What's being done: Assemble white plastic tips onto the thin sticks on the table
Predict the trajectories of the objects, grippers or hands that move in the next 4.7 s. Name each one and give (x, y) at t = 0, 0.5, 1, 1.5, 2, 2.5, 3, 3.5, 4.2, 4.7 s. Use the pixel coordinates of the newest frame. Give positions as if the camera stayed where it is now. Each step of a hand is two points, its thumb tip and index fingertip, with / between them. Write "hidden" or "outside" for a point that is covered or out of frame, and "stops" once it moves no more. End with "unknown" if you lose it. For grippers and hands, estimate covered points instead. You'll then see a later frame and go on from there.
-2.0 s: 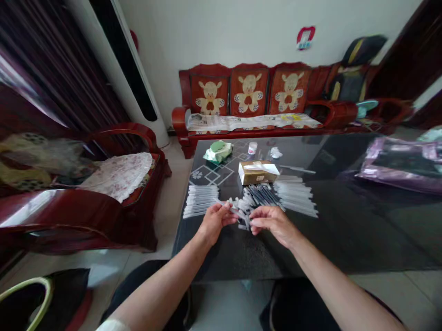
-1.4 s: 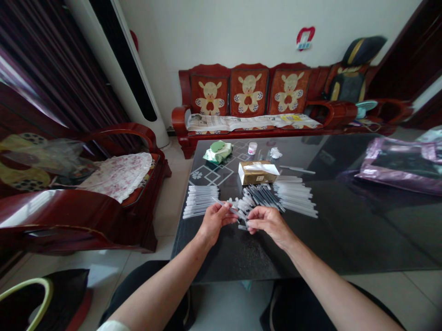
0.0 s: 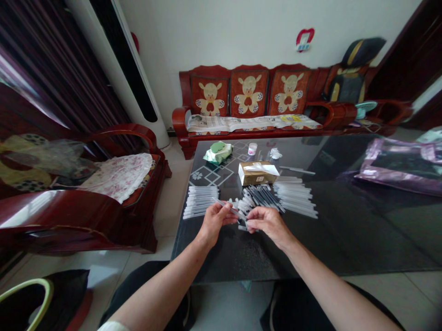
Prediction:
right hand: (247, 221)/(249, 219) (248, 220)/(248, 216) (249, 214)/(248, 215) stops

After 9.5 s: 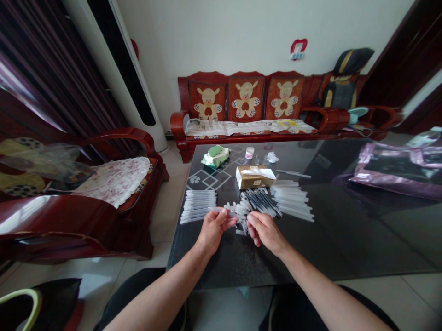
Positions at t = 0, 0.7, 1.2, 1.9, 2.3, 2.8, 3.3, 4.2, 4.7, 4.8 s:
translucent white pen barrel: (226, 212) (227, 214) (230, 212) (231, 214) (240, 219) (261, 211) (249, 216) (234, 221) (229, 221) (229, 221)
left hand: (228, 209)/(231, 212) (229, 210)/(230, 213) (228, 209)/(231, 211) (229, 208)/(232, 212) (240, 218)/(243, 218) (239, 235)/(242, 234) (226, 210)/(228, 210) (224, 207)/(233, 212) (217, 207)/(225, 214) (217, 206)/(225, 214)
right hand: (249, 215)/(248, 227) (248, 221)/(246, 229) (248, 217)/(250, 227) (248, 218)/(249, 233) (252, 222)/(252, 232) (267, 216)/(266, 222) (264, 221)/(259, 224) (243, 228)/(240, 234) (236, 228)/(236, 235) (236, 227)/(235, 236)

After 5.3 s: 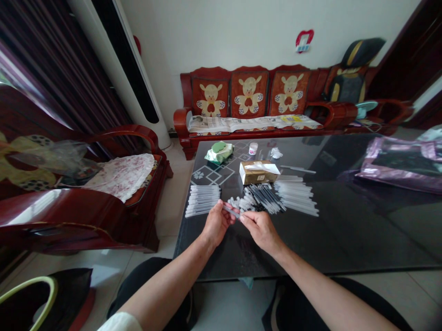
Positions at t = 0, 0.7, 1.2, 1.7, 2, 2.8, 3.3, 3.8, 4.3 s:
translucent white pen barrel: (234, 213) (236, 224) (204, 216) (205, 212) (206, 209) (206, 205) stops
left hand: (223, 200)/(231, 208) (234, 226)/(240, 225) (200, 217)/(204, 215) (200, 213)/(206, 210) (200, 210)/(206, 207) (201, 206)/(207, 203) (202, 207)/(207, 203) (214, 205)/(216, 203) (248, 228)/(253, 227)
right hand: (243, 216)/(244, 228) (243, 222)/(247, 231) (254, 216)/(256, 225) (260, 213)/(260, 222) (262, 213)/(262, 222) (279, 204)/(277, 211) (300, 198)/(298, 203) (293, 208)/(290, 210) (274, 204)/(274, 205)

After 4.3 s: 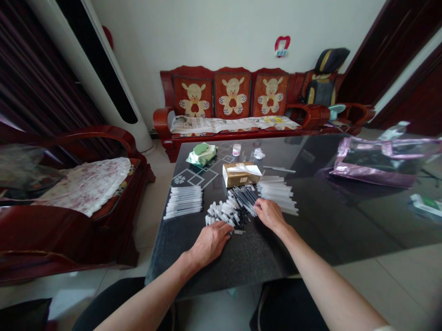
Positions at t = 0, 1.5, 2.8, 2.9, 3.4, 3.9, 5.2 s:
small white pen tip: hidden (214, 213) (216, 215) (217, 216) (219, 217) (238, 233) hidden
translucent white pen barrel: hidden hidden (275, 207) (275, 207) (278, 212) (254, 207) (220, 228)
left hand: (229, 236)/(235, 234) (219, 212)/(219, 218) (222, 216)/(221, 220) (222, 216)/(220, 221) (223, 216)/(224, 223) (237, 232)/(238, 243) (214, 210)/(223, 215)
right hand: (256, 206)/(256, 208) (255, 215)/(255, 220) (286, 211)/(284, 211) (285, 212)/(283, 213) (278, 212)/(279, 214) (257, 203)/(258, 206) (225, 220)/(225, 224)

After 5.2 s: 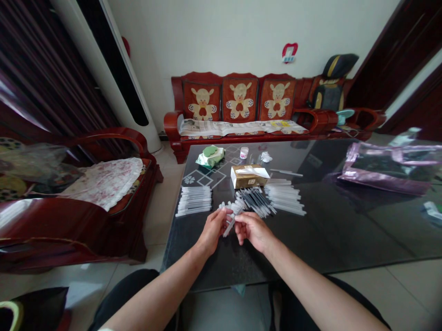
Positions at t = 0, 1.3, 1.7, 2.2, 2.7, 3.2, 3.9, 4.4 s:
translucent white pen barrel: (231, 225) (222, 210) stops
thin black pen refill: hidden hidden hidden (251, 206) (252, 213) (243, 219) stops
left hand: (225, 208)/(233, 214) (227, 213)/(224, 210) stops
right hand: (235, 218)/(235, 222) (249, 235)/(250, 234) (263, 219)/(262, 222) (253, 216)/(254, 219) (251, 215)/(253, 217) (244, 220)/(244, 219) stops

